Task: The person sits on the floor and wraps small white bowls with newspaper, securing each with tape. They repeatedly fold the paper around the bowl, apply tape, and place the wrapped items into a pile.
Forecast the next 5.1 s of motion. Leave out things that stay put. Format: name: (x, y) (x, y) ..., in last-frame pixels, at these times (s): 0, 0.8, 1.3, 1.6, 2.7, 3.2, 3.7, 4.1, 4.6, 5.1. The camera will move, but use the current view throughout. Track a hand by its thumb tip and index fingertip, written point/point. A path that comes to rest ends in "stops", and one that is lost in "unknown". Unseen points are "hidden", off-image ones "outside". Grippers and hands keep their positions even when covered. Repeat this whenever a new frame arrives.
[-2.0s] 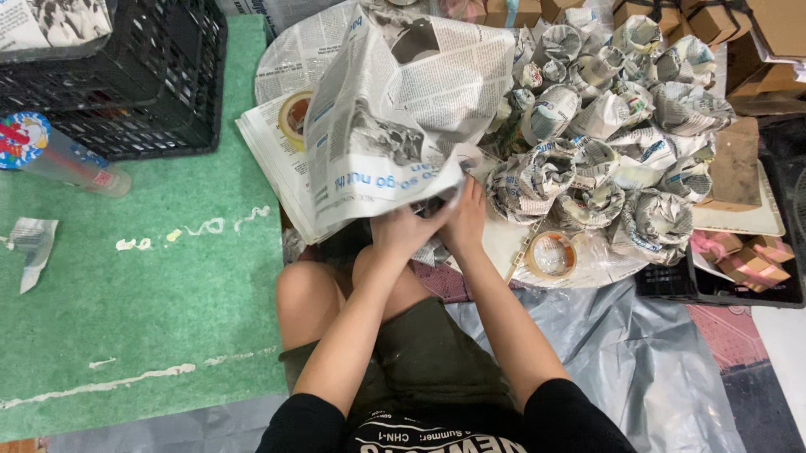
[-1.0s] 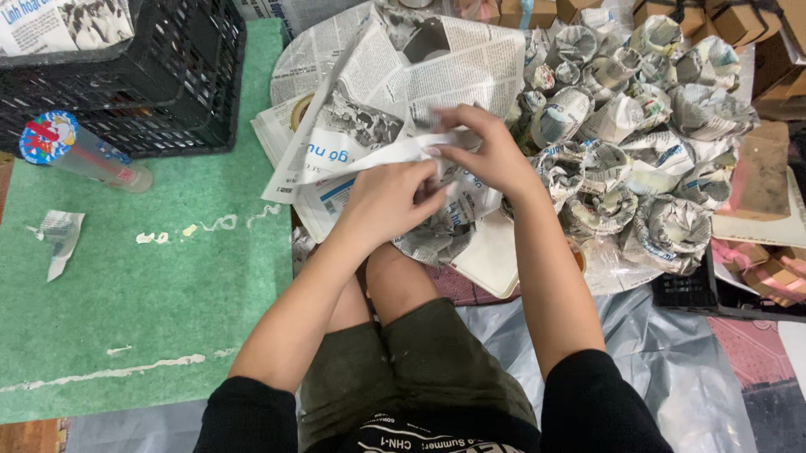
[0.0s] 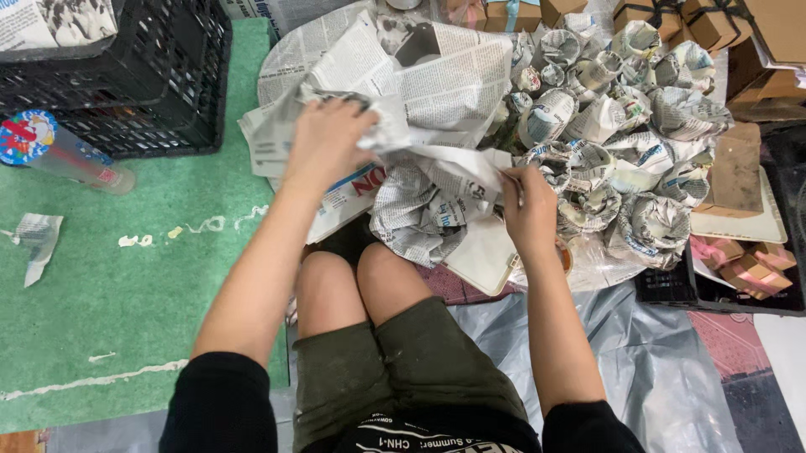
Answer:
large newspaper sheet with blue headlines: (390, 94) (370, 93) (368, 95) (382, 88) (308, 8) (148, 111) (185, 327) stops
newspaper-wrapped bowl: (419, 216) (410, 219) (417, 213) (425, 221) (439, 205) (441, 202) (439, 204) (440, 205) (438, 202) (440, 212)
left hand: (371, 161)/(369, 124) (382, 150)/(365, 144) (388, 153)/(380, 143) (395, 167)/(393, 155) (406, 164)/(404, 151) (397, 159)/(391, 145) (406, 167)/(403, 154) (420, 191)/(407, 156) (419, 179)/(406, 156) (425, 218)/(432, 180)
right hand: (503, 179)/(510, 177) (415, 229)/(409, 204) (418, 172)/(412, 154) (384, 150)/(405, 132) outside (373, 78)/(358, 15) (480, 190)/(497, 167) (480, 162)/(505, 142) (475, 149)/(479, 142) (461, 206)/(450, 186)

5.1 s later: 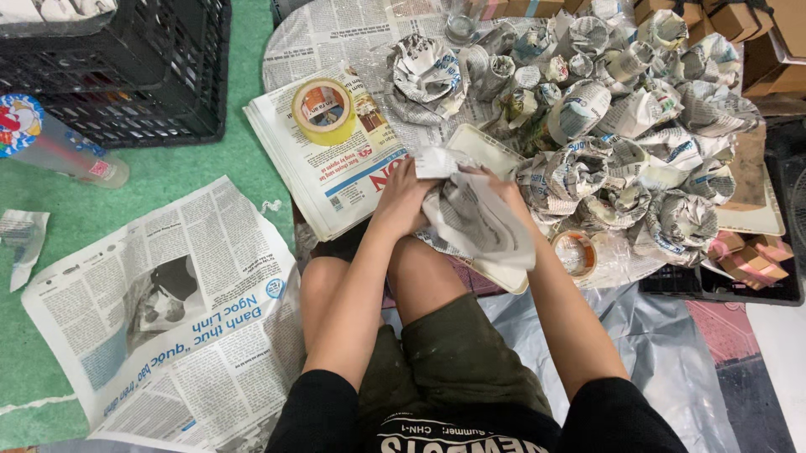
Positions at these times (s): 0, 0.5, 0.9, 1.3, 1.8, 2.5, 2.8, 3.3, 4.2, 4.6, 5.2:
left hand: (431, 212)/(439, 172) (441, 214)/(442, 198) (442, 209)/(437, 192) (449, 205)/(440, 201) (438, 213)/(433, 207) (445, 210)/(446, 196) (427, 181)/(414, 151) (416, 188)/(410, 161) (418, 204)/(414, 158) (423, 182)/(407, 163) (410, 189)/(395, 175)
right hand: (469, 199)/(457, 178) (473, 240)/(464, 213) (465, 195)/(471, 177) (451, 222)/(449, 204) (487, 233)/(513, 209) (462, 230)/(480, 195) (464, 234)/(462, 209) (450, 230)/(450, 218) (435, 214)/(431, 202) (432, 206)/(428, 196) (468, 221)/(489, 200)

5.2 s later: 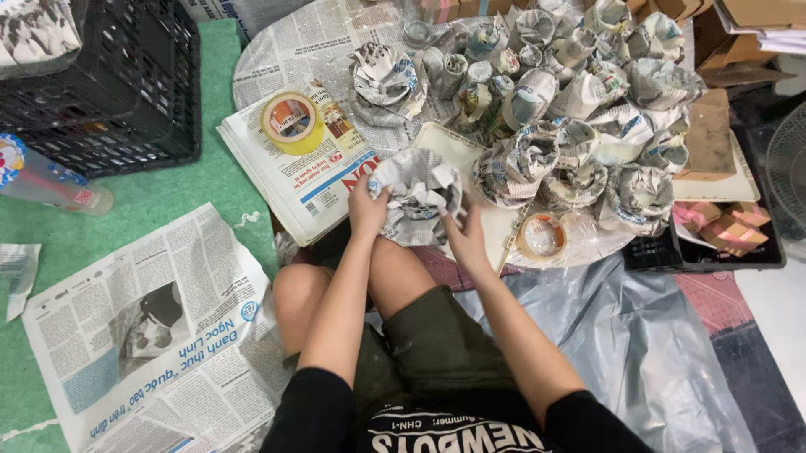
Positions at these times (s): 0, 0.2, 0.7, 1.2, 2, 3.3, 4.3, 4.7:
newspaper-wrapped bowl: (418, 198) (417, 189) (421, 184) (423, 174) (423, 174) (422, 207) (422, 206) (417, 211)
newspaper-wrapped bowl: (387, 81) (387, 81) (387, 81) (386, 80) (390, 58) (424, 159) (424, 159) (417, 169)
left hand: (389, 187)/(374, 176) (390, 185)/(373, 172) (393, 186)/(377, 166) (365, 81)/(332, 64) (366, 58)/(354, 55) (412, 139)/(406, 126) (407, 149)/(396, 118) (400, 155)/(396, 136)
right hand: (446, 210)/(465, 189) (450, 195)/(455, 182) (434, 133)/(453, 104) (413, 74)/(440, 90) (416, 63)/(432, 74) (452, 169)/(458, 132) (447, 172)/(445, 129) (442, 173)/(438, 134)

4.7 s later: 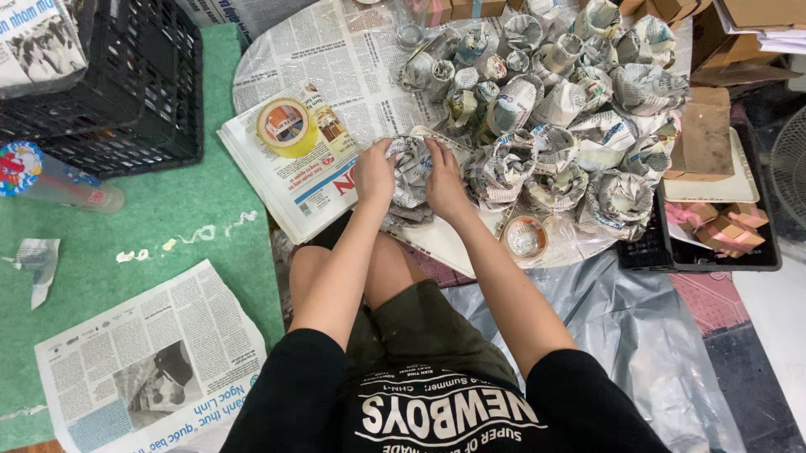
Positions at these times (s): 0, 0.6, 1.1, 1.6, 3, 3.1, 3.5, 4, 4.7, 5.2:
newspaper-wrapped bowl: (411, 211) (412, 200) (413, 193) (414, 144) (395, 122) (395, 119) (389, 112) (393, 116) (385, 125) (385, 125)
newspaper-wrapped bowl: (409, 172) (407, 167) (411, 159) (405, 102) (386, 78) (386, 74) (377, 66) (382, 71) (375, 91) (375, 91)
tall clear drinking glass: (412, 23) (412, 23) (412, 23) (412, 23) (412, 23) (412, 23) outside outside (445, 143) (450, 154)
left hand: (394, 158)/(390, 140) (392, 158)/(384, 150) (397, 158)/(382, 149) (389, 108)/(363, 105) (386, 87)/(365, 52) (386, 80)/(364, 51) (372, 110)/(353, 85) (385, 123)/(364, 97) (405, 189)/(407, 177) (341, 170)/(324, 146)
right hand: (435, 176)/(430, 138) (421, 183)/(466, 167) (431, 175)/(453, 175) (428, 108)/(451, 106) (408, 85)/(430, 75) (406, 86)/(432, 70) (414, 0)/outside outside (441, 166)/(456, 153) (441, 173)/(456, 157)

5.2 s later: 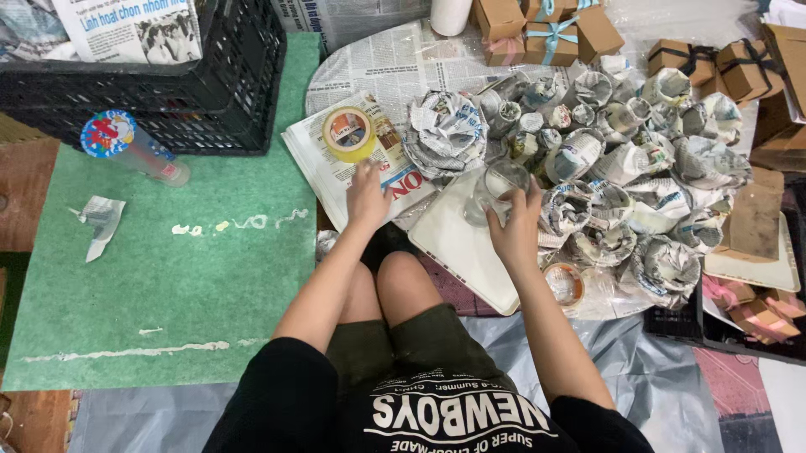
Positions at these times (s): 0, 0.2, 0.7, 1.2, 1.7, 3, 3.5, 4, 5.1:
folded newspaper sheet with photo: (132, 30) (132, 30) (152, 22) (356, 67) (435, 158) (503, 129) (440, 147) (413, 192) (384, 222)
left hand: (388, 187)/(377, 162) (366, 163)/(350, 138) (232, 47)/(198, 25) (335, 167)/(338, 144) (408, 192)/(418, 186) (397, 209)/(404, 192) (345, 208)/(312, 200) (371, 229)/(326, 178) (350, 202)/(346, 186)
right hand: (488, 209)/(505, 197) (483, 211)/(508, 187) (402, 173)/(418, 138) (358, 117)/(350, 105) (451, 234)/(439, 208) (470, 196)/(491, 156) (468, 206)/(482, 180) (488, 231)/(482, 212) (512, 215)/(526, 185)

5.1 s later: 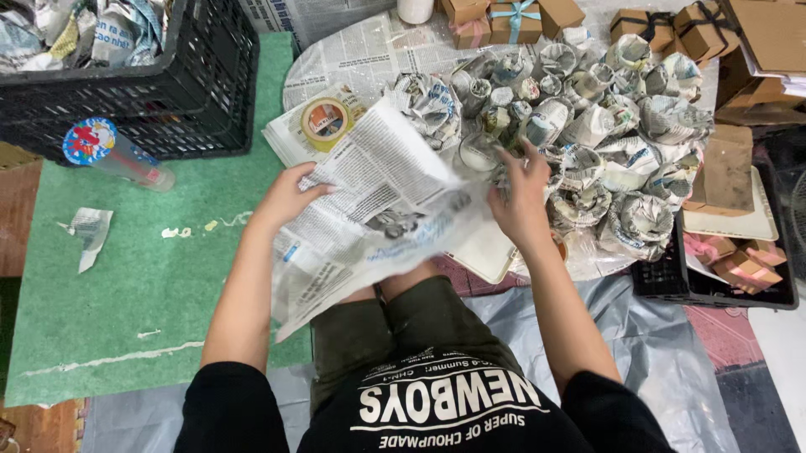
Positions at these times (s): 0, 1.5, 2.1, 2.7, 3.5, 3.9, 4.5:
newspaper-wrapped bowl: (426, 132) (409, 98) (416, 60) stops
newspaper-wrapped bowl: (424, 104) (408, 68) (417, 28) stops
tall clear drinking glass: (480, 156) (480, 156) (480, 156) (474, 159) (577, 179) (512, 162) (440, 196)
folded newspaper sheet with photo: (371, 214) (306, 240) (291, 234) (343, 167) (396, 109) (452, 127) (434, 163)
left hand: (331, 190)/(325, 175) (289, 195)/(287, 180) (275, 196)/(275, 186) (310, 116)/(309, 112) (345, 89)/(336, 76) (387, 115)/(385, 97) (370, 156)/(354, 145)
right hand: (490, 186)/(500, 154) (413, 111)/(416, 109) (405, 89)/(404, 87) (452, 179)/(470, 172) (604, 185)/(631, 195) (542, 159)/(566, 164) (464, 179)/(476, 181)

